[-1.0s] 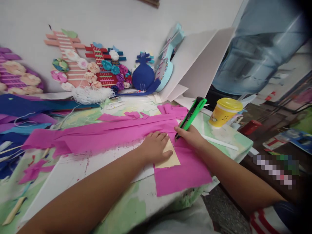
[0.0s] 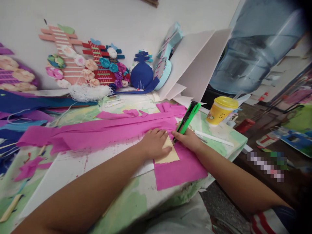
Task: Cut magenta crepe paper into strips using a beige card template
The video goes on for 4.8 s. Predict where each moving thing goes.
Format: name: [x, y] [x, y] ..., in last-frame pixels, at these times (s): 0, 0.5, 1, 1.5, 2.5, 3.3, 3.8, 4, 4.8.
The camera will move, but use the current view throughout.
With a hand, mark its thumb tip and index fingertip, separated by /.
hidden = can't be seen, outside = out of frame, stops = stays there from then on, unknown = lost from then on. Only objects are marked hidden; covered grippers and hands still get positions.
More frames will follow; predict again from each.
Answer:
green and black utility knife: [188, 119] [185, 121] [188, 120] [184, 121] [185, 123] [188, 121] [185, 124] [186, 124] [194, 121]
beige card template: [168, 154] [168, 154] [168, 155] [168, 156] [168, 155] [168, 155] [167, 155] [167, 155] [162, 162]
left hand: [172, 148]/[169, 134] [171, 147]/[168, 134] [172, 148]/[169, 134] [171, 148]/[168, 134] [171, 148]/[169, 135] [171, 148]/[169, 135] [171, 148]/[169, 135] [170, 147]/[168, 135] [165, 152]/[165, 148]
right hand: [171, 133]/[174, 136] [170, 137]/[176, 138] [172, 133]/[175, 136] [170, 138]/[176, 140] [170, 139]/[178, 141] [172, 138]/[179, 139] [170, 141]/[179, 142] [170, 140]/[178, 141] [175, 137]/[175, 138]

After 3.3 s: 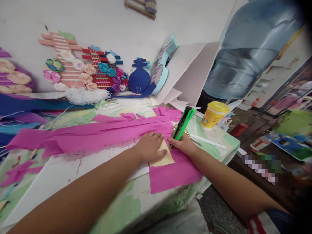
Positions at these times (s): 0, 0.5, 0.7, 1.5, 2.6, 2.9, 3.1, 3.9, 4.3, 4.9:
beige card template: [163, 158] [163, 158] [163, 158] [157, 165] [152, 169] stops
left hand: [166, 151]/[165, 138] [166, 151]/[165, 138] [166, 150]/[164, 138] [160, 154]/[160, 151] [168, 161]/[167, 149] [167, 161]/[167, 148] [167, 162]/[167, 148] [167, 161]/[167, 148] [167, 160]/[166, 149] [167, 160]/[167, 147]

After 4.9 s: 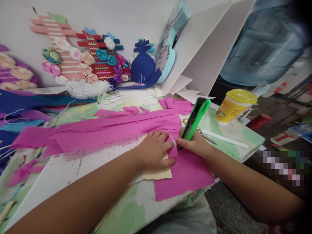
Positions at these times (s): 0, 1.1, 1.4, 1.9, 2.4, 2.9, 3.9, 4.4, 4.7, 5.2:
green and black utility knife: [195, 120] [200, 121] [194, 124] [196, 121] [195, 125] stops
right hand: [175, 141]/[182, 142] [179, 142]/[183, 140] [173, 146]/[183, 146] [177, 143]/[183, 143] [174, 148]/[183, 149] [173, 148]/[183, 149] [175, 147]/[183, 149] [174, 150]/[185, 151] [174, 148]/[184, 148] [173, 149]/[181, 147]

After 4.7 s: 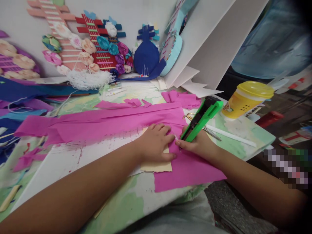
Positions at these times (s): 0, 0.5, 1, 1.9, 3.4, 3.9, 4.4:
green and black utility knife: [201, 120] [201, 120] [221, 111] [203, 117] [194, 122] [206, 119] [199, 121]
left hand: [176, 156]/[175, 141] [176, 155]/[174, 142] [176, 156]/[175, 140] [179, 163]/[176, 140] [180, 158]/[175, 136] stops
right hand: [176, 142]/[187, 143] [175, 144]/[184, 142] [189, 125]/[193, 131] [179, 138]/[184, 141] [175, 142]/[187, 146] [177, 140]/[186, 141] [178, 142]/[186, 145]

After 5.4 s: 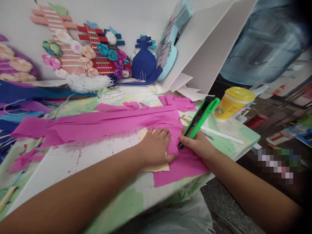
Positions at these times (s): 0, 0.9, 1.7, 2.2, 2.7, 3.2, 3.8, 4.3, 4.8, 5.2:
green and black utility knife: [199, 119] [194, 125] [195, 122] [197, 123] [204, 112] [195, 111] [191, 111] stops
gold-handled scissors: [198, 128] [198, 128] [198, 128] [198, 128] [198, 128] [198, 128] [191, 123] [242, 109] hidden [182, 170]
beige card template: [156, 166] [157, 167] [156, 166] [156, 166] [156, 166] [156, 165] [151, 163] [147, 166] [151, 167] [151, 167]
left hand: [178, 155]/[172, 136] [177, 154]/[172, 135] [177, 154]/[172, 135] [179, 155]/[172, 136] [179, 155]/[172, 134] [179, 156]/[173, 134] [175, 158]/[174, 134] [174, 165]/[171, 141] [179, 167]/[172, 138] [178, 167]/[173, 137]
right hand: [177, 137]/[183, 140] [174, 146]/[184, 148] [174, 141]/[182, 143] [175, 144]/[183, 144] [182, 129]/[186, 136] [196, 118]/[205, 117] [188, 127]/[191, 126] [214, 95]/[211, 94] [208, 103]/[180, 118] [196, 107]/[180, 121]

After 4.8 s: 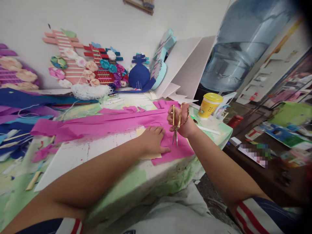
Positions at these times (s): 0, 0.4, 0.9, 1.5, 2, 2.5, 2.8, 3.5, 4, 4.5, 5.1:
gold-handled scissors: [176, 125] [169, 126] [167, 128] [167, 124] [168, 119] [166, 107] [162, 99] [163, 98] [161, 104] [164, 111] [165, 107]
left hand: [172, 150]/[166, 132] [171, 150]/[166, 131] [172, 149]/[166, 131] [171, 148]/[166, 130] [168, 143]/[165, 131] [166, 140]/[165, 130] [166, 138]/[165, 130] [166, 138]/[165, 131] [167, 139]/[165, 130] [167, 139]/[166, 130] [169, 144]/[166, 130]
right hand: [185, 101]/[170, 113] [180, 104]/[170, 116] [183, 106]/[173, 116] [195, 121]/[180, 119] [187, 113]/[180, 119] [188, 108]/[180, 115] [183, 106]/[177, 115] [173, 107]/[172, 119] [164, 110]/[169, 118] [166, 111]/[167, 122] [175, 98]/[168, 114]

